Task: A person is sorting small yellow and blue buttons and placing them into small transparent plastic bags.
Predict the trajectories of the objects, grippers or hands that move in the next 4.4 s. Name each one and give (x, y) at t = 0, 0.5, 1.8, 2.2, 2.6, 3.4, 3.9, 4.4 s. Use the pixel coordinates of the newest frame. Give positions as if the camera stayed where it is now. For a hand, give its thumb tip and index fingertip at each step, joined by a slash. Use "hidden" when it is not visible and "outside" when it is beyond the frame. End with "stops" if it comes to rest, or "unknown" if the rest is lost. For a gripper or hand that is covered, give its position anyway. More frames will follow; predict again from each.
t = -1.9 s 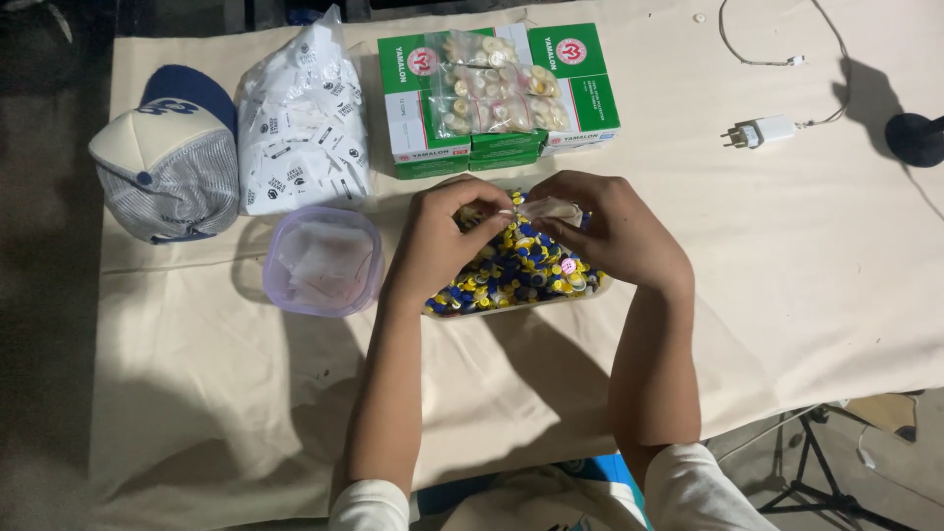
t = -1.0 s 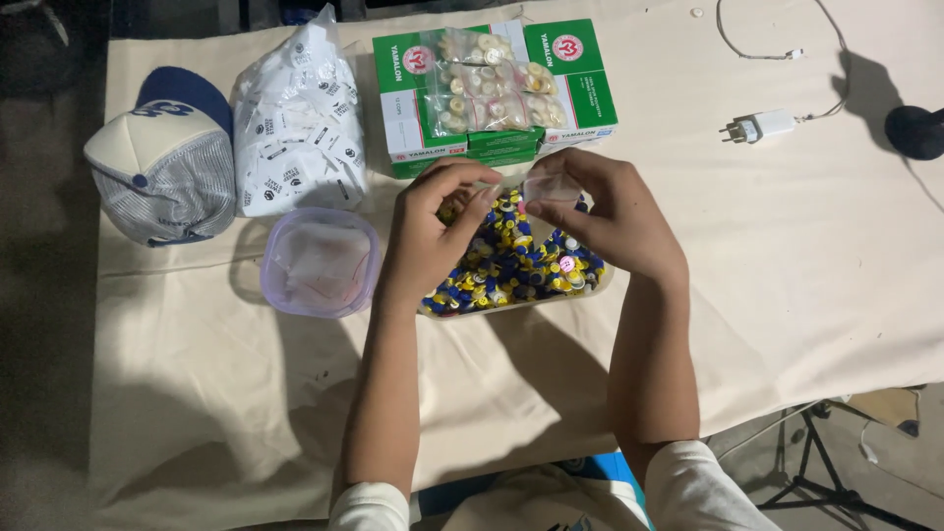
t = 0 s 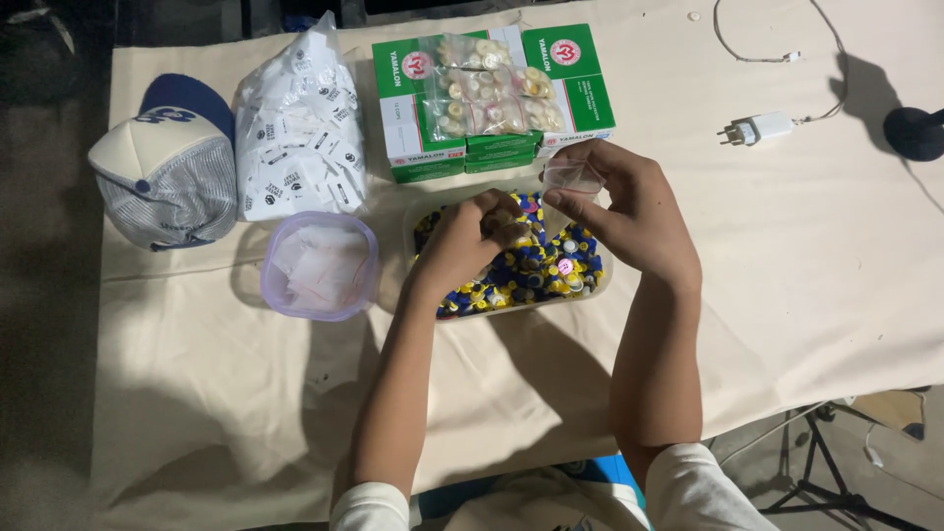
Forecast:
small clear zip bag: (572, 178) (571, 177) (510, 204) (460, 187) (454, 185) (453, 188) (444, 181) (471, 186)
left hand: (517, 225)/(519, 210) (512, 220)/(516, 217) (520, 207)/(522, 170) (449, 182)/(475, 142) (439, 174)/(463, 138) (438, 175)/(463, 142) (429, 171)/(455, 136) (461, 180)/(480, 140)
right hand: (546, 201)/(550, 164) (546, 201)/(549, 165) (547, 185)/(526, 144) (508, 233)/(533, 205) (493, 235)/(487, 216) (494, 241)/(494, 221) (519, 237)/(507, 228) (472, 267)/(471, 258)

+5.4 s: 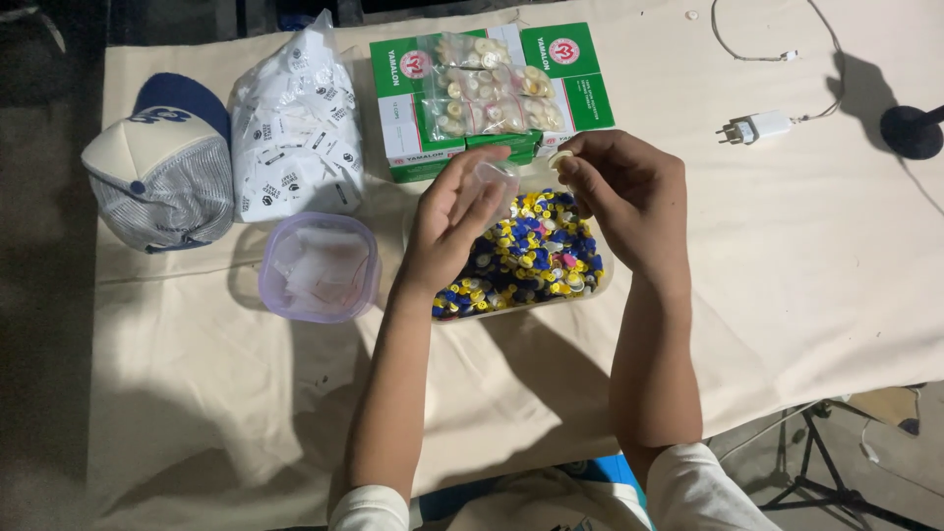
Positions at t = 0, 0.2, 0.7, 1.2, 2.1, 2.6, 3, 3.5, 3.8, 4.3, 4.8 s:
small clear zip bag: (488, 195) (503, 199) (513, 204) (526, 230) (508, 220) (498, 234) (502, 241) (493, 225) (493, 227) (505, 242) (494, 220)
left hand: (490, 184)/(500, 143) (510, 204)/(514, 153) (512, 211)/(526, 165) (532, 232)/(548, 187) (499, 207)/(534, 174) (498, 244)/(489, 230) (510, 256)/(503, 228) (489, 250)/(481, 242) (493, 244)/(481, 244) (495, 251)/(499, 226) (505, 239)/(480, 246)
right hand: (562, 160)/(562, 152) (560, 165)/(555, 154) (560, 179)/(546, 162) (526, 179)/(518, 175) (511, 253)/(522, 228) (505, 254)/(511, 244) (510, 248)/(510, 243) (509, 244)/(519, 240) (514, 246)/(521, 241) (506, 250)/(507, 236) (509, 238)/(504, 228)

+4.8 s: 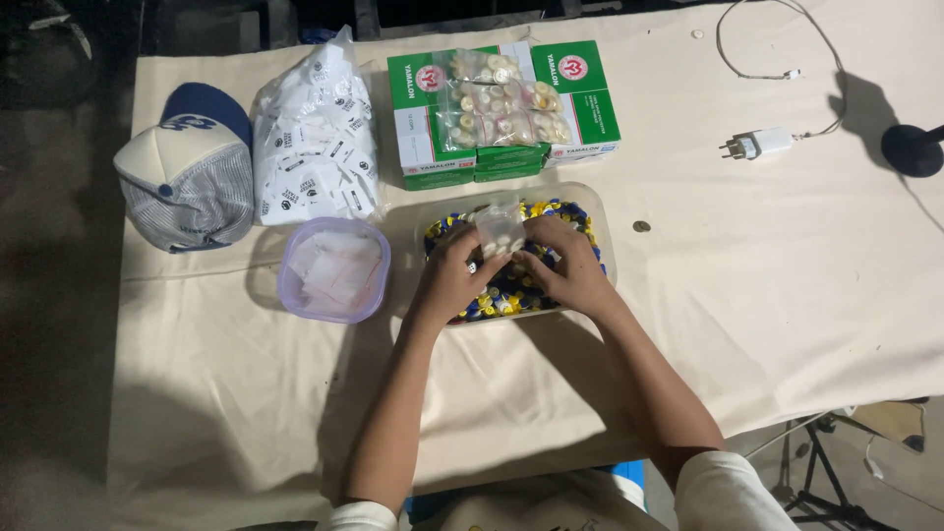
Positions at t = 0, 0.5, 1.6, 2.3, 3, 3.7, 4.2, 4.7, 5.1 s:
small clear zip bag: (500, 230) (512, 239) (508, 231) (504, 233) (509, 242) (511, 235) (495, 224) (471, 245) (482, 245)
left hand: (511, 248)/(486, 255) (506, 247)/(504, 246) (508, 260)/(493, 256) (503, 260)/(490, 256) (502, 259)/(494, 246) (503, 259)/(486, 256) (505, 248)/(488, 253) (486, 275)/(480, 264) (486, 275)/(480, 265)
right hand: (515, 248)/(509, 238) (522, 248)/(533, 246) (516, 249)/(526, 248) (520, 251)/(528, 253) (520, 250)/(523, 247) (521, 248)/(523, 243) (503, 261)/(518, 230) (526, 262)/(511, 238) (539, 253)/(520, 235)

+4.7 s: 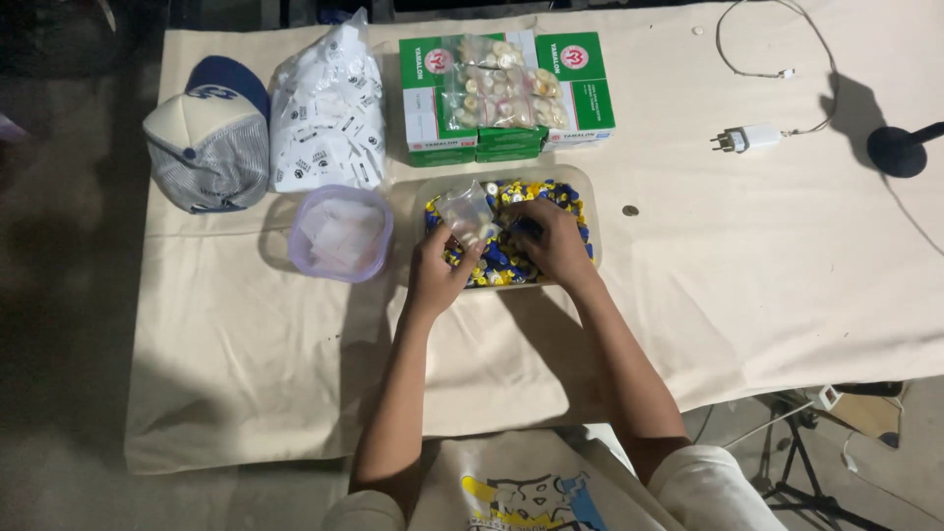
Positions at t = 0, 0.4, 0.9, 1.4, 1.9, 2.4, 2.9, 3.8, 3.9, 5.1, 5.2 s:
small clear zip bag: (466, 214) (476, 214) (462, 250) (471, 246) (477, 242) (483, 242) (485, 246) (518, 227) (517, 227) (497, 245) (499, 243)
left hand: (478, 242)/(473, 232) (479, 242)/(474, 233) (481, 254)/(470, 245) (485, 246)/(475, 225) (495, 247)/(483, 221) (505, 247)/(490, 221) (493, 256)/(493, 223) (501, 247)/(489, 245) (502, 249)/(489, 247) (492, 250)/(495, 233) (494, 252)/(489, 239)
right hand: (517, 235)/(505, 211) (530, 227)/(513, 209) (530, 251)/(518, 219) (535, 234)/(528, 222) (526, 238)/(523, 228) (519, 229)/(527, 211) (498, 246)/(497, 223) (510, 246)/(513, 247) (512, 246)/(510, 246) (507, 260)/(509, 256) (510, 258)/(516, 258)

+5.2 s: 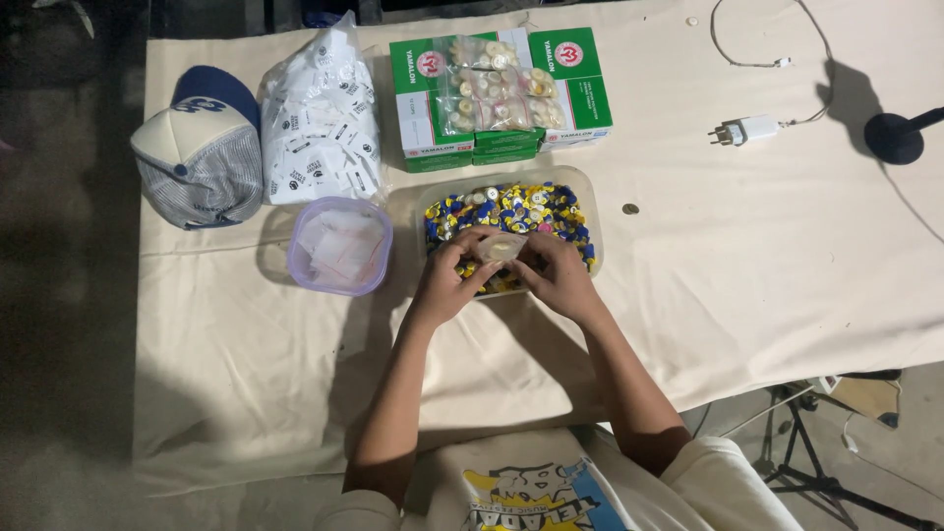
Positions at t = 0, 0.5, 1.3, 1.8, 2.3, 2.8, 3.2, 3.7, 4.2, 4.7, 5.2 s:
small clear zip bag: (501, 249) (499, 264) (495, 267) (496, 268) (494, 257) (481, 247) (469, 234) (471, 233) (461, 231) (467, 229) (470, 232)
left hand: (497, 259)/(492, 247) (495, 256)/(491, 261) (494, 255)/(486, 267) (493, 258)/(492, 259) (496, 254)/(490, 250) (500, 254)/(487, 242) (486, 242)/(477, 220) (484, 245)/(472, 225) (475, 240)/(463, 229) (479, 244)/(469, 230) (483, 246)/(471, 235)
right hand: (513, 264)/(519, 263) (510, 275)/(507, 249) (507, 272)/(508, 246) (508, 260)/(504, 245) (504, 265)/(505, 254) (500, 267)/(509, 256) (527, 236)/(532, 208) (506, 238)/(493, 205) (516, 243)/(497, 226) (536, 235)/(528, 228) (528, 234)/(519, 222)

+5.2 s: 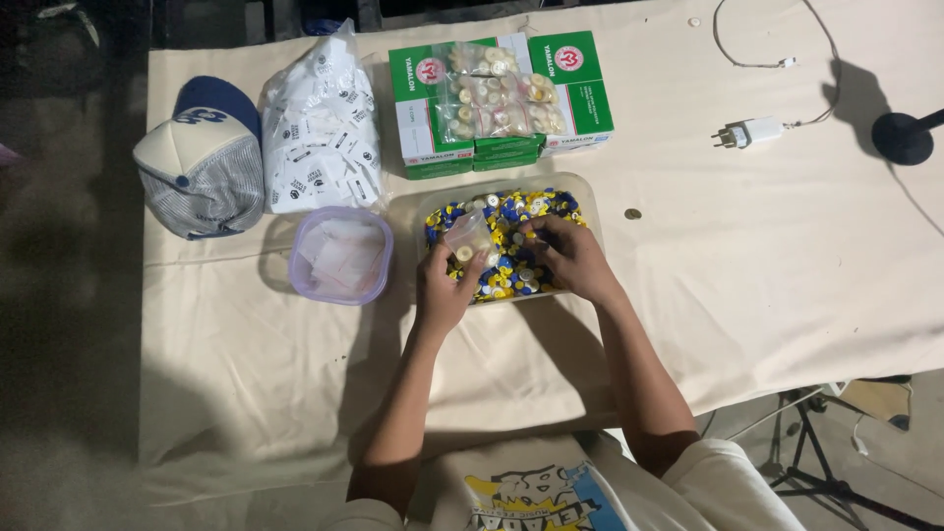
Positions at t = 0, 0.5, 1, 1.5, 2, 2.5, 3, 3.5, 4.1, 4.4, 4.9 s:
small clear zip bag: (470, 239) (473, 243) (476, 240) (485, 250) (491, 258) (490, 260) (487, 260) (540, 219) (579, 215) (575, 215) (587, 212)
left hand: (483, 254)/(471, 242) (487, 254)/(473, 244) (483, 256)/(473, 243) (492, 254)/(485, 245) (502, 256)/(497, 257) (504, 260)/(498, 251) (485, 255)/(494, 247) (494, 253)/(473, 231) (487, 234)/(457, 207) (499, 227)/(473, 218) (541, 246)/(536, 237)
right hand: (529, 241)/(520, 228) (523, 249)/(530, 255) (529, 246)/(530, 229) (536, 227)/(532, 211) (505, 243)/(505, 238) (505, 247)/(501, 245) (506, 280)/(507, 255) (533, 247)/(552, 250) (560, 237)/(568, 238) stops

